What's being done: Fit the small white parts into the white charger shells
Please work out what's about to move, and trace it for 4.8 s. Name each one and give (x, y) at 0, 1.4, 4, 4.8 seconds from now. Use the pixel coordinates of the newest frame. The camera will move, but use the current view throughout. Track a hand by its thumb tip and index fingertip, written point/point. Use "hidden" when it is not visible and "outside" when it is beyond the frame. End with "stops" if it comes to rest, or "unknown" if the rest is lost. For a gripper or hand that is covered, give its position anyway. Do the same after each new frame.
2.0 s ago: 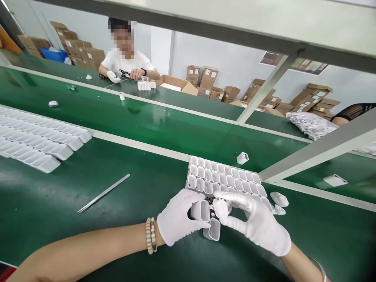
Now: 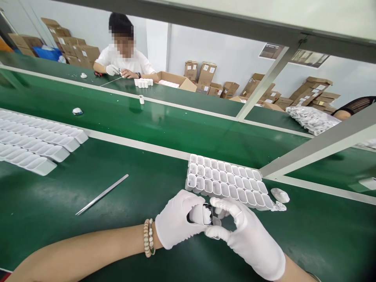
small white circuit part: (207, 215) (207, 231) hidden hidden
white charger shell: (198, 214) (203, 231) (232, 149) (232, 149)
small white circuit part: (78, 112) (78, 112) (131, 140) (224, 220)
white charger shell: (216, 225) (216, 225) hidden (204, 217)
left hand: (209, 229)/(206, 210) (218, 250)/(209, 237) unknown
right hand: (205, 228)/(209, 210) (196, 235)/(191, 194) (148, 144)/(153, 138) (221, 231)/(215, 211)

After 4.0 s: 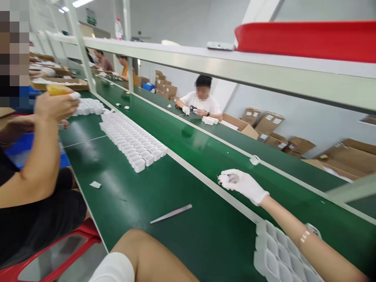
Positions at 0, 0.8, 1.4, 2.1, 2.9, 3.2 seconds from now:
small white circuit part: (223, 179) hidden outside outside outside outside
right hand: (218, 182)/(219, 176) outside outside outside outside outside

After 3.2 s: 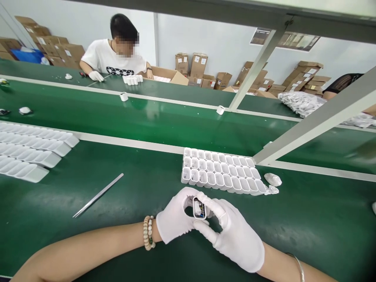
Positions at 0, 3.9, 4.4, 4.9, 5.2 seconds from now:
white charger shell: (199, 208) hidden outside stops
white charger shell: (186, 175) (186, 175) (186, 175) (164, 176) (166, 178)
block of white charger shells: (222, 170) (204, 169) (198, 166) (205, 170) (204, 167)
right hand: (198, 221)/(197, 196) (233, 169)/(232, 158) (233, 164)/(229, 154) (240, 164)/(238, 151) (145, 141)/(139, 133)

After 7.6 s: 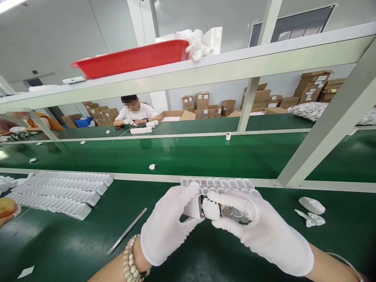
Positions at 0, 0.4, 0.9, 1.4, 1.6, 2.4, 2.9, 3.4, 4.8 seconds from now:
small white circuit part: (211, 209) (210, 212) (205, 209) (203, 212) (204, 214) (215, 228) (214, 228) (212, 230) hidden
white charger shell: (193, 207) (195, 211) (192, 209) (195, 212) (202, 213) (210, 226) (210, 226) (208, 229) hidden
small white circuit part: (152, 167) (152, 167) (152, 167) (152, 167) (152, 167) (152, 167) (152, 167) (152, 167) (227, 161)
left hand: (195, 212)/(202, 192) (197, 215)/(207, 196) (198, 215)/(198, 196) (204, 220)/(205, 201) (213, 231)/(201, 186) (214, 250)/(206, 194) (212, 248)/(206, 193) (208, 247)/(206, 193) (185, 188)/(181, 188)
right hand: (213, 218)/(220, 223) (212, 222)/(216, 231) (205, 221)/(210, 225) (199, 230)/(199, 223) (204, 226)/(197, 209) (209, 209)/(217, 228) (212, 208)/(216, 224) (212, 215)/(214, 221) (219, 158)/(220, 158)

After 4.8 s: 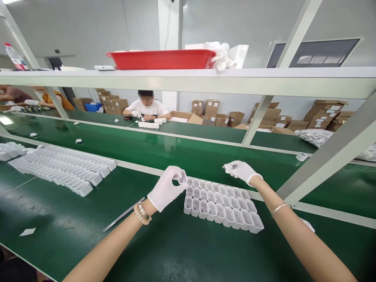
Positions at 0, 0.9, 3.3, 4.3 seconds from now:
small white circuit part: (228, 168) (223, 196) (223, 202) (216, 202)
white charger shell: (182, 179) (206, 193) (212, 200) (215, 203)
left hand: (185, 184)/(181, 183) (197, 196)/(216, 185) (212, 208)/(220, 196) (220, 217)/(220, 198)
right hand: (220, 164)/(222, 164) (218, 206)/(209, 186) (209, 218)/(212, 214) (203, 214)/(202, 172)

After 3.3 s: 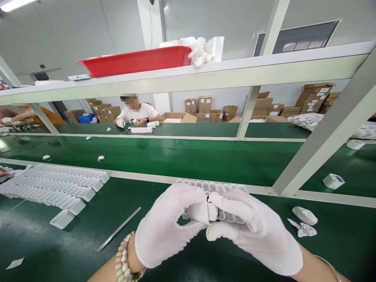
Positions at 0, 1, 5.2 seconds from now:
white charger shell: (199, 210) (207, 209) hidden
left hand: (204, 215)/(209, 202) (216, 222)/(213, 202) (185, 195)/(183, 191)
right hand: (202, 228)/(206, 221) (197, 221)/(194, 175) unknown

